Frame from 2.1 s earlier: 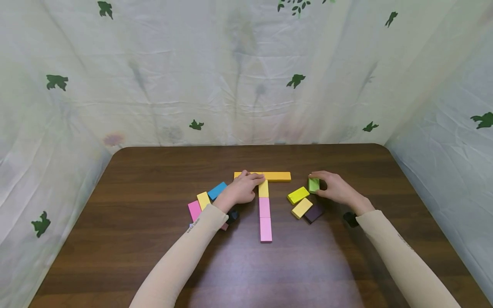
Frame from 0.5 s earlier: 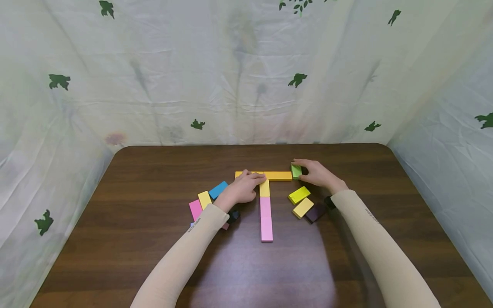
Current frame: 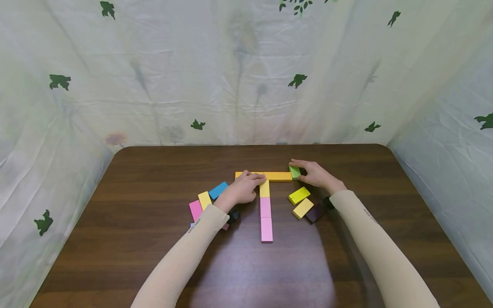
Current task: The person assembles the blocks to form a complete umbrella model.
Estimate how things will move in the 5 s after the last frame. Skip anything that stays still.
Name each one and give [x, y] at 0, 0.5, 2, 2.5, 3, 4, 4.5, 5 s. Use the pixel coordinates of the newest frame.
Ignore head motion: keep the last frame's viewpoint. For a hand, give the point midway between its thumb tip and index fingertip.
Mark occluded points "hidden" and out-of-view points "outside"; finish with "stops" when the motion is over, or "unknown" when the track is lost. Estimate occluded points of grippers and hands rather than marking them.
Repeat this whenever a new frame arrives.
bright lemon yellow block: [299, 195] [299, 195] [299, 195] [299, 195] [299, 195] [300, 192] [300, 191] [298, 183]
right hand: [286, 170] [286, 170] [288, 170] [292, 170] [293, 182] [296, 190] [295, 190] [294, 183]

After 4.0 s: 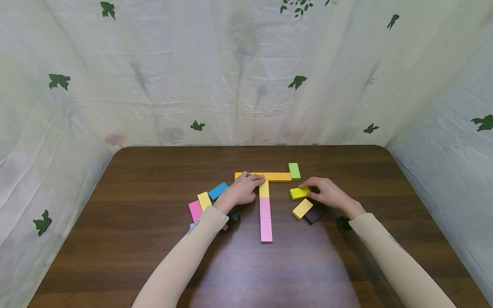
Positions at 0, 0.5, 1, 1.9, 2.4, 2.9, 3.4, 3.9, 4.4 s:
bright lemon yellow block: [300, 192] [299, 192] [298, 183] [293, 166] [293, 160] [291, 158] [290, 156] stops
right hand: [296, 191] [295, 191] [294, 184] [288, 167] [287, 162] [285, 159] stops

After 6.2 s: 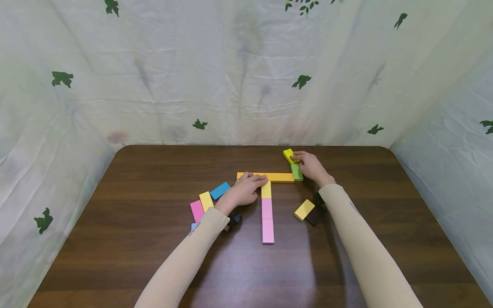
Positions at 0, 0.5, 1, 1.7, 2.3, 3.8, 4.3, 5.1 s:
pale yellow block: [304, 210] [304, 210] [304, 210] [304, 210] [304, 210] [299, 200] [299, 199] [292, 188]
right hand: [288, 159] [288, 159] [290, 157] [292, 171] [295, 194] [295, 199] [294, 198] [289, 189]

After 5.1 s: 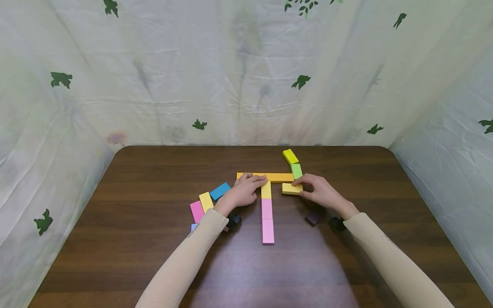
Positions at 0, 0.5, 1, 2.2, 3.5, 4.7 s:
pale yellow block: [292, 188] [288, 181] [287, 172] [285, 159] [281, 152] [274, 157]
right hand: [289, 189] [285, 182] [283, 173] [281, 159] [277, 153] [273, 160]

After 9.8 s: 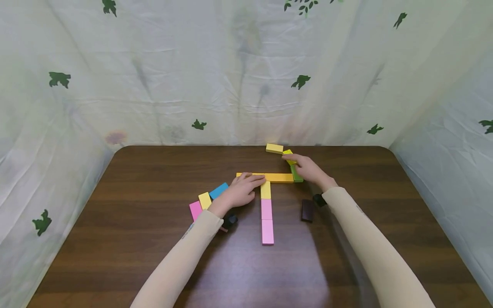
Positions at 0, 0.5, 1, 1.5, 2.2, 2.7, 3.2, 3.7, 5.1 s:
teal blue block: [219, 190] [219, 190] [219, 190] [219, 190] [221, 192] [221, 192] [221, 187] [226, 176] [249, 157]
left hand: [254, 186] [239, 187] [224, 192] [217, 194] [215, 192] [215, 191] [216, 186] [221, 175] [244, 157]
right hand: [282, 161] [278, 169] [272, 177] [266, 183] stops

